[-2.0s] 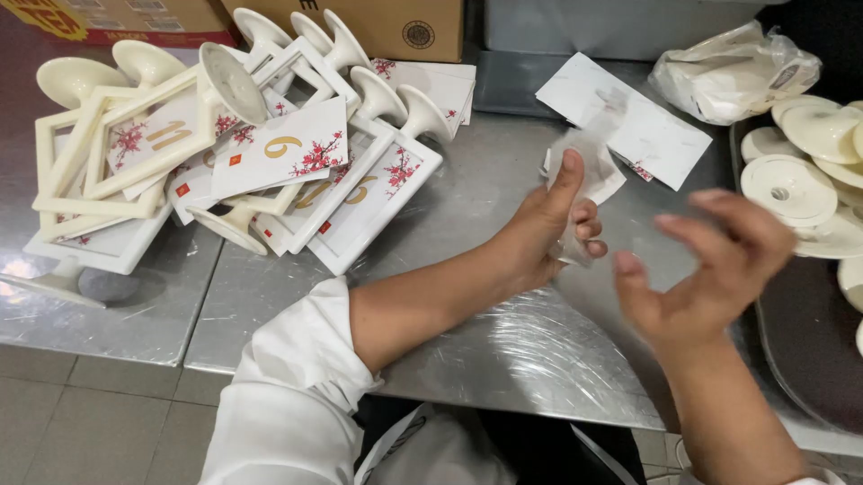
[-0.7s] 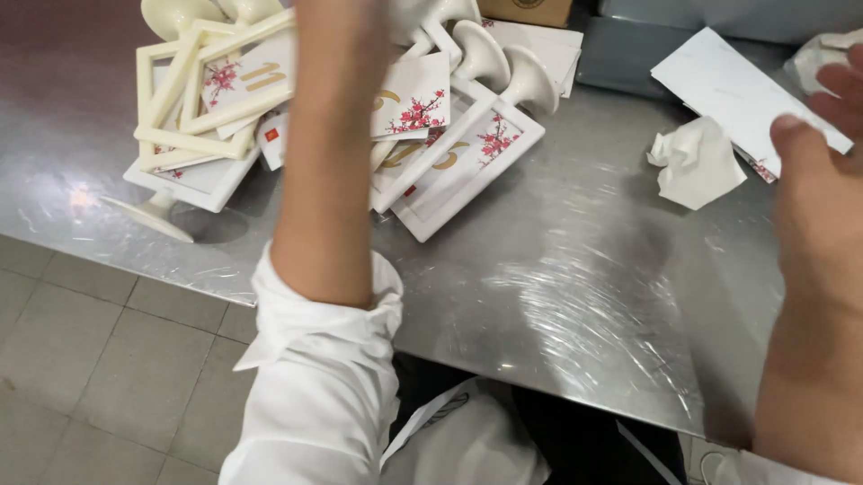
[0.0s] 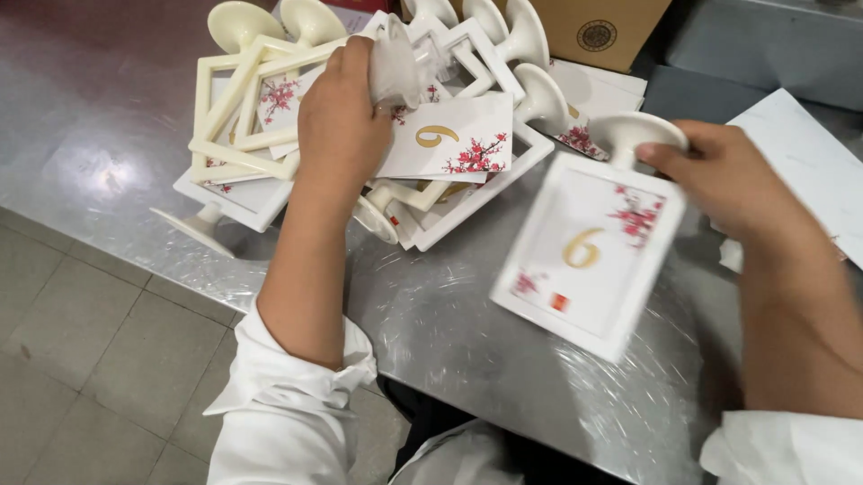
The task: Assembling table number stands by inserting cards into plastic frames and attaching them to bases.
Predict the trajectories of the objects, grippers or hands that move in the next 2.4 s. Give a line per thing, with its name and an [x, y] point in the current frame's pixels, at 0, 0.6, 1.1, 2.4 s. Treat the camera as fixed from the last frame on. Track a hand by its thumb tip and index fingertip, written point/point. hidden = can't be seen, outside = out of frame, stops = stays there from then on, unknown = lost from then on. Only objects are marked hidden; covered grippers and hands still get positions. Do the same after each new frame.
clear plastic packet with white contents: [398, 65] [268, 26] [266, 41] [415, 106]
white stand with number 6 card: [588, 249] [732, 281] stops
empty cream frame stand: [283, 97] [326, 81] [349, 100] [486, 181]
number 11 card: [286, 101] [326, 90] [336, 97] [440, 184]
number 6 card: [442, 137] [436, 131] [596, 152] [738, 132]
white stand with number 12 card: [485, 189] [457, 208] [665, 204] hidden
cream frame stand: [411, 195] [407, 191] [594, 198] [678, 230]
left hand: [370, 113]/[369, 61] [280, 41]/[284, 33] [285, 63]/[283, 29] [408, 117]/[415, 122]
right hand: [643, 148]/[633, 148] [487, 188]/[409, 151] [676, 173]/[625, 161] [535, 175]/[522, 104]

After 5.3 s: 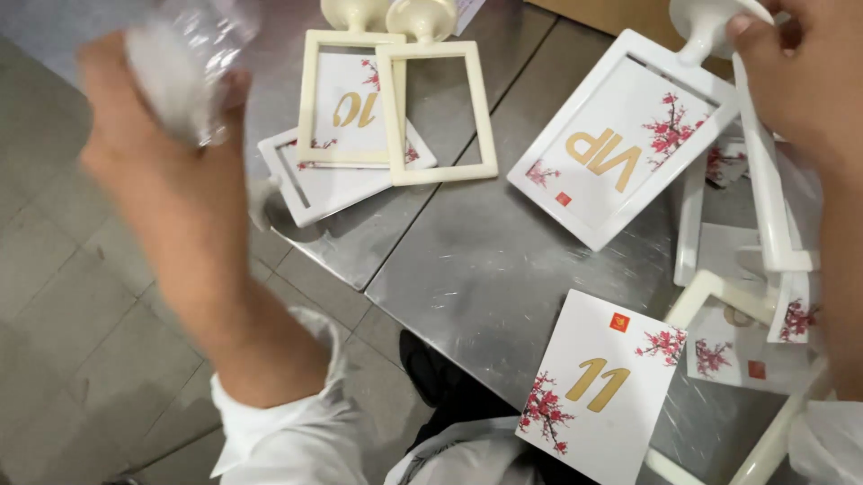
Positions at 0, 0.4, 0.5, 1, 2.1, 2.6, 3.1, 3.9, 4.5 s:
clear plastic packet with white contents: [186, 70] [231, 199] [236, 196] [290, 137] [425, 34] [672, 59] [650, 106] [642, 115] [643, 112]
brown snack cardboard box: [620, 16] hidden hidden hidden outside outside outside outside outside
folded white DPC paper: hidden hidden hidden hidden hidden [712, 15] [712, 15] [712, 15] outside
number 11 card: [600, 384] [600, 384] [600, 384] [561, 247] [598, 234] [598, 234] [598, 234] hidden hidden
white stand with VIP card: [620, 141] [555, 181] [546, 182] [543, 169] [553, 220] stops
white stand with number 14 card: [344, 168] [344, 168] [344, 168] [393, 156] [452, 144] stops
cream stand with number 10 card: [351, 101] [351, 101] [351, 101] [393, 120] [461, 65] stops
empty cream frame stand: [437, 112] [437, 112] [437, 112] [461, 128] [495, 29] stops
number 2 card: hidden hidden [701, 237] [678, 171] [651, 265] stops
empty white frame stand: [775, 175] [689, 184] [701, 184] stops
left hand: [247, 83]/[151, 46] [249, 206]/[224, 195] [248, 207]/[226, 194] [291, 154]/[276, 143] [428, 61]/[419, 9] [614, 74]/[661, 10] [605, 71]/[653, 47] [616, 80]/[640, 60] [592, 82]/[641, 58]
right hand: [752, 15]/[754, 35] [574, 191]/[585, 98] [559, 349]/[503, 230] [536, 243]/[533, 157] outside [797, 55]/[767, 41] outside outside outside

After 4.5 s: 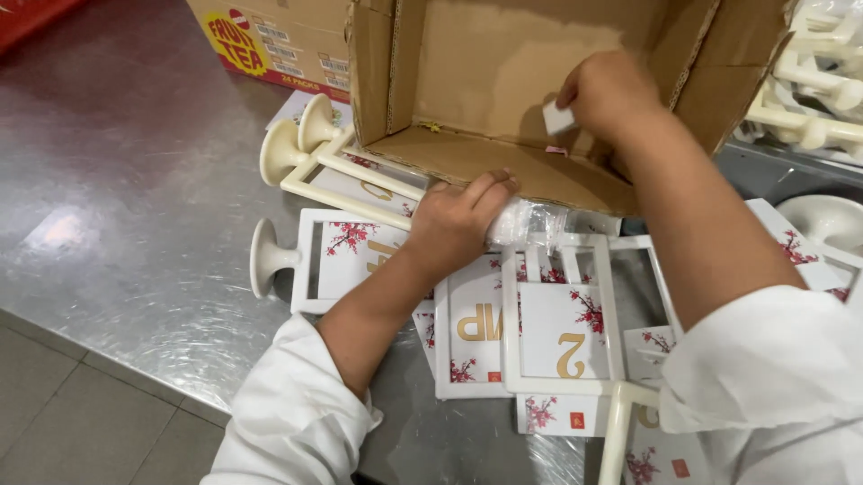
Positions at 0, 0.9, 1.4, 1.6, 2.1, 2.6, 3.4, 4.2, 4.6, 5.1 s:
clear plastic packet with white contents: [526, 222] [529, 220] [523, 130] [603, 164] [599, 156] [583, 163] [558, 144] [552, 150] [560, 152] [600, 171]
brown snack cardboard box: [539, 88] [541, 81] [561, 83] stops
folded white DPC paper: [558, 117] [649, 100] [645, 131] [629, 159] [630, 137] [607, 160] [617, 161] [655, 157] [654, 161] [654, 178]
left hand: [480, 202]/[514, 183] [483, 218]/[518, 182] [521, 156]/[519, 113] [636, 196]/[605, 135] [616, 177]/[614, 134] [611, 173]/[606, 144] [580, 151]/[576, 168] [582, 178]/[573, 201] [589, 182]/[578, 213] [654, 189]/[626, 191]
right hand: [579, 109]/[559, 110] [702, 87]/[677, 74] [670, 116]/[675, 107] [654, 154]/[665, 134] [642, 187]/[652, 143] [633, 197]/[627, 181] [672, 177]/[677, 163] [731, 145]/[746, 161] [724, 146]/[738, 161] [662, 175]/[659, 161]

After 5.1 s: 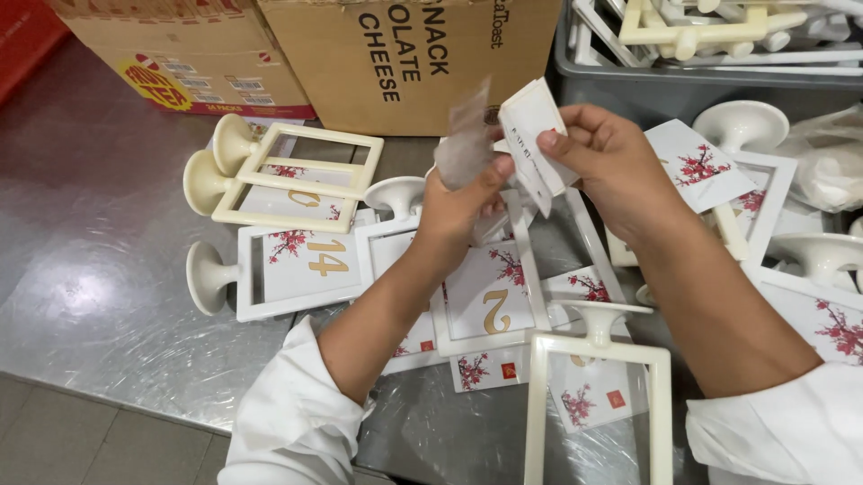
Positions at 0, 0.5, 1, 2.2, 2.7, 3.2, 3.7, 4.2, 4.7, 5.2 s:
clear plastic packet with white contents: [465, 145] [441, 136] [467, 158] [458, 148] [432, 138] [461, 160] [483, 170] [472, 159] [449, 150] [440, 151]
folded white DPC paper: [535, 139] [498, 142] [516, 167] [506, 139] [536, 181] [563, 217] [554, 165] [548, 154] [516, 161] [517, 145]
left hand: [515, 153]/[502, 159] [490, 147]/[469, 135] [502, 164]/[486, 142] [496, 168]/[484, 141] [475, 145]/[463, 128] [502, 178]/[480, 144] [529, 196]/[514, 163] [512, 181]/[497, 153] [493, 169]/[477, 150] [481, 162]/[456, 145]
right hand: [535, 135]/[538, 121] [516, 173]/[518, 91] [517, 171]/[521, 100] [508, 182]/[520, 82] [557, 168]/[539, 159] [548, 204]/[535, 186] [524, 165]/[527, 128] [533, 168]/[532, 87] [546, 141]/[560, 110] [551, 150]/[539, 110]

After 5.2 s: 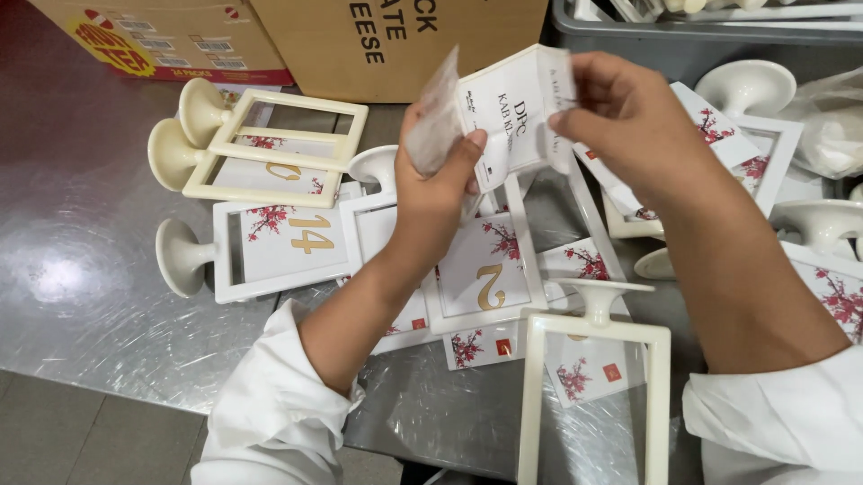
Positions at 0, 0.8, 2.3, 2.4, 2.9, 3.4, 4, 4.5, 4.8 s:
clear plastic packet with white contents: [433, 121] [427, 120] [435, 130] [414, 115] [408, 120] [419, 133] [456, 137] [449, 144] [437, 132]
folded white DPC paper: [516, 115] [548, 100] [534, 106] [532, 102] [535, 111] [544, 118] [538, 141] [521, 137] [523, 125]
left hand: [478, 133]/[450, 115] [472, 128]/[466, 142] [479, 139]/[464, 118] [459, 127]/[458, 114] [450, 117]/[442, 113] [460, 125]/[455, 127] [500, 151]/[489, 135] [492, 148]/[475, 125] [481, 141]/[476, 142]
right hand: [553, 120]/[541, 75] [591, 64]/[588, 68] [576, 79]/[603, 19] [583, 70]/[605, 23] [570, 102]/[575, 64] [561, 118]/[558, 91] [582, 61]/[533, 136] [526, 129]/[525, 115] [542, 114]/[542, 117]

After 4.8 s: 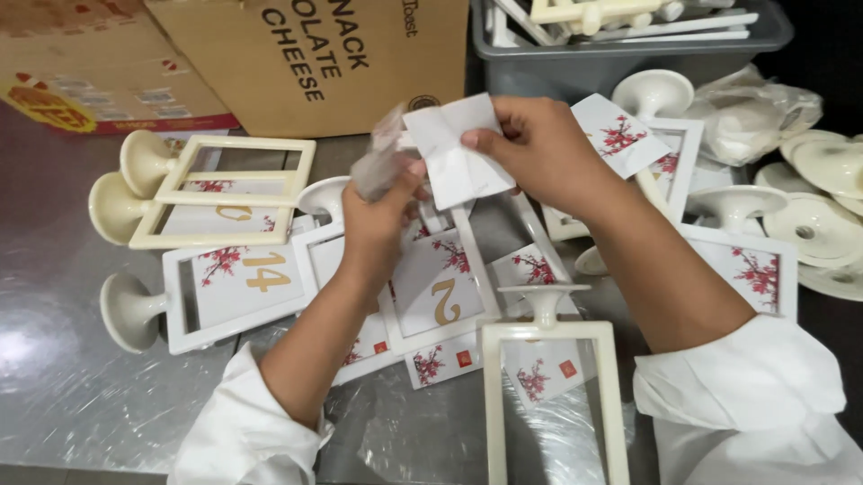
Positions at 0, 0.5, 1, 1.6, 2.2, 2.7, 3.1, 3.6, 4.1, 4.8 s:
clear plastic packet with white contents: [380, 162] [353, 171] [354, 173] [361, 174] [366, 174] [257, 179] [89, 475] [486, 431] [418, 348] [608, 251]
white stand with number 6 card: [742, 276] [742, 276] [742, 276] [742, 276] [742, 276] [742, 276] [742, 276] [742, 276] [742, 276] [818, 325]
folded white DPC paper: [458, 148] [484, 3] [590, 8] hidden hidden hidden hidden hidden hidden hidden
empty cream frame stand: [554, 407] [554, 407] [554, 407] [554, 407] [554, 407] [558, 408] [497, 302] [446, 246] [448, 221] [448, 221]
left hand: [423, 166]/[419, 167] [379, 164]/[384, 157] [380, 167]/[389, 163] [386, 170]/[393, 167] [389, 169]/[395, 163] [278, 148]/[301, 160] [96, 444]/[117, 404] [445, 429]/[456, 413] [393, 388]/[401, 323] [545, 260]/[581, 242]
right hand: [474, 136]/[475, 139] outside outside [561, 41]/[549, 44] [581, 55]/[543, 22] [571, 332]/[529, 273] [533, 197]/[531, 187] [553, 261]/[538, 194] [658, 280]/[650, 234] [770, 213]/[767, 167]

